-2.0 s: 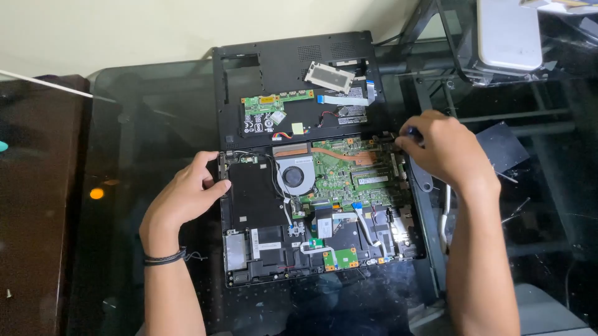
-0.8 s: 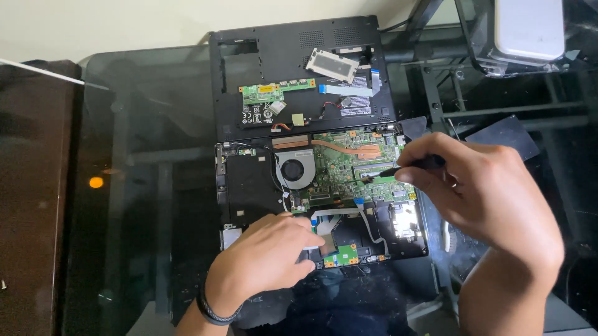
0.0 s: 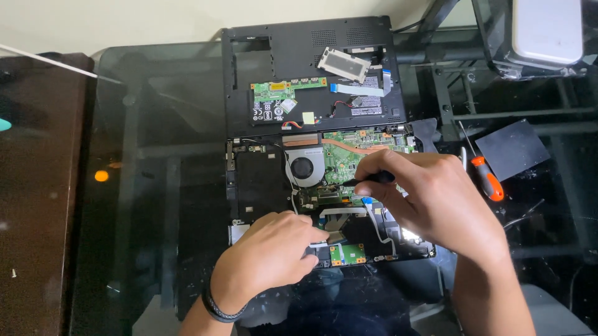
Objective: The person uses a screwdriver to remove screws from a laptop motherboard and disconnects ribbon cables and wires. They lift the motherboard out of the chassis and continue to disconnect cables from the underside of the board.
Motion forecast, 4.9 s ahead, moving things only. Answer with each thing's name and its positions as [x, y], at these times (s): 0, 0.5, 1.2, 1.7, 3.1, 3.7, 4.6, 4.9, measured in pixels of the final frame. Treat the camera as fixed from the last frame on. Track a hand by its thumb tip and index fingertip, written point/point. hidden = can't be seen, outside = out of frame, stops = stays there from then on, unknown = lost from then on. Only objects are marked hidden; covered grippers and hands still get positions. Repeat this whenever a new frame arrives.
black precision screwdriver with blue cap: [357, 182] [353, 187] [339, 180] [327, 180] [334, 148] [339, 145] [346, 157] [345, 159]
wide black ribbon cable with white label: [334, 235] [334, 234] [333, 220] stops
left hand: [309, 253]/[317, 253] [312, 255]/[306, 257] [296, 203]/[308, 198] [336, 187]/[330, 185] [331, 160]/[334, 162] [340, 164]/[328, 163] [343, 170]/[334, 171] [340, 175]/[340, 161]
right hand: [360, 186]/[368, 176] [360, 190]/[362, 186] [338, 184]/[344, 176] [339, 179]/[334, 180] [336, 134]/[329, 128] [324, 151]/[331, 138] [348, 161]/[344, 151] [345, 151]/[354, 142]

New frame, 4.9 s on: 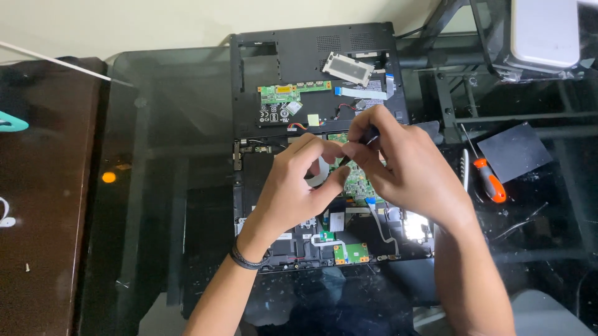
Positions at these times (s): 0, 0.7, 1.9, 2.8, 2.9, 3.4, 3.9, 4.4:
black precision screwdriver with blue cap: [349, 157] [400, 130] [459, 153] [471, 160] [471, 159] [470, 159] [458, 152] [460, 157]
left hand: [345, 172]/[345, 159] [316, 180]/[317, 184] [342, 189]/[339, 169] [345, 199]/[343, 182] [345, 198]/[343, 182] [397, 193]/[399, 167] [329, 159]/[335, 144] [418, 188]/[430, 154]
right hand: [350, 149]/[358, 141] [430, 96]/[440, 100] [469, 144]/[485, 139] [485, 148]/[496, 144] [483, 148]/[493, 145] [482, 151]/[484, 146] [466, 140]/[469, 135] [468, 146]/[473, 139]

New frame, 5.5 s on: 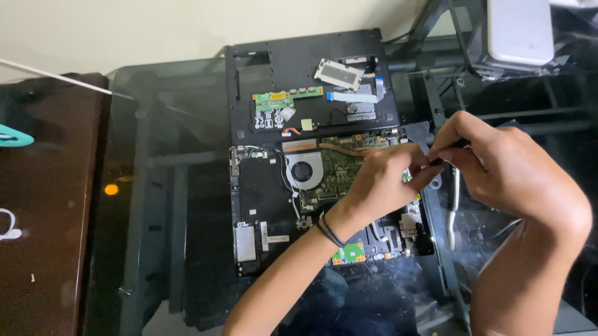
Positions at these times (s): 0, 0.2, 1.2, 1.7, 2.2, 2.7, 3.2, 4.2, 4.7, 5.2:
black precision screwdriver with blue cap: [439, 161] [457, 152] [446, 140] [449, 144] [453, 141] [451, 146] [454, 142] [448, 141] stops
left hand: [439, 169]/[421, 166] [423, 162]/[425, 146] [238, 151]/[225, 164] [239, 150]/[225, 164] [241, 150]/[226, 164] [242, 150]/[225, 166] [237, 141]/[226, 151] [307, 148]/[298, 150] [314, 157]/[308, 153] [312, 158]/[307, 154]
right hand: [457, 154]/[442, 149] [467, 132]/[478, 135] [453, 130]/[456, 108] [442, 138]/[475, 110] [458, 128]/[483, 110] [462, 137]/[474, 116] [455, 124]/[488, 118] [451, 133]/[460, 115] [455, 128]/[467, 111] [451, 129]/[461, 114]

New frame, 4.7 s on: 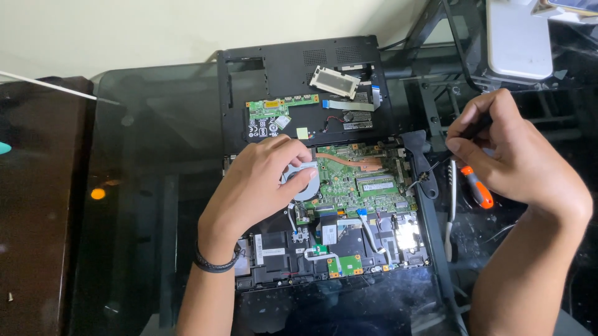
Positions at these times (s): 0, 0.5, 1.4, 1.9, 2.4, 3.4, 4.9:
black precision screwdriver with blue cap: [448, 152] [448, 154] [447, 158] [456, 148] [450, 142] [466, 133] [412, 167]
left hand: [311, 172]/[306, 166] [310, 172]/[305, 168] [304, 174]/[298, 169] [354, 195]/[359, 181] [330, 178]/[336, 175] [310, 196]/[302, 189] [323, 212]/[339, 202]
right hand: [455, 142]/[468, 125] [452, 143]/[462, 128] [452, 145]/[460, 132] [480, 136]/[533, 115] [476, 129]/[527, 113] [447, 142]/[451, 123] [368, 150]/[369, 142]

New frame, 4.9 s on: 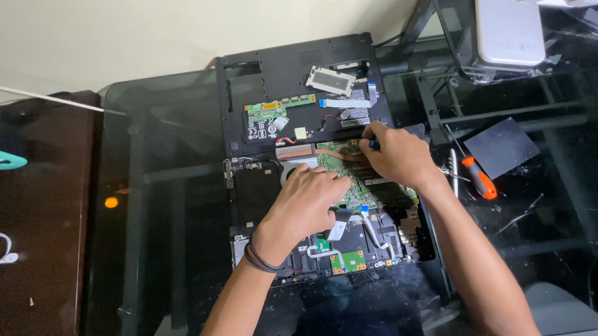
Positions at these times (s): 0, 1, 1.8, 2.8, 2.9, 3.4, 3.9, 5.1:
black precision screwdriver with blue cap: [411, 161] [419, 162] [446, 230] [442, 163] stops
left hand: [324, 209]/[339, 198] [316, 204]/[338, 191] [339, 203]/[350, 189] [373, 206]/[375, 214] [376, 209]/[374, 215] [378, 214]/[377, 217] [373, 207]/[370, 210] [378, 207]/[380, 211]
right hand: [365, 146]/[367, 138] [366, 146]/[367, 143] [380, 216]/[392, 216] [382, 169]/[383, 158] [381, 169]/[384, 157] [375, 175]/[383, 158] stops

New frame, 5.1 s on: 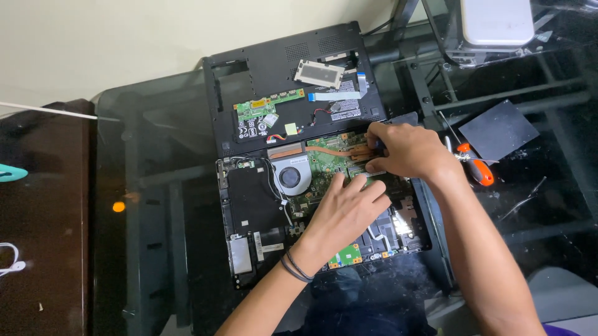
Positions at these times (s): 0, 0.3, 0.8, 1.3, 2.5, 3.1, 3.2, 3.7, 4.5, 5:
black precision screwdriver with blue cap: [435, 153] [437, 154] [437, 153] [438, 154] [439, 154] [473, 148] [472, 149] [462, 145] [452, 147] [451, 149]
left hand: [372, 199]/[374, 203] [370, 203]/[375, 207] [376, 206]/[364, 207] [375, 208]/[369, 216] [377, 215]/[374, 223] [342, 199]/[336, 196] [335, 202]/[324, 183] [298, 213]/[290, 181] [295, 216]/[303, 176] [290, 211]/[308, 182]
right hand: [368, 167]/[375, 149] [369, 167]/[376, 150] [369, 168]/[376, 150] [370, 168]/[375, 147] [368, 168]/[369, 135] [398, 152]/[399, 135] [401, 149]/[402, 135] [407, 141]/[397, 143] [393, 137]/[400, 140] [395, 135]/[400, 139]

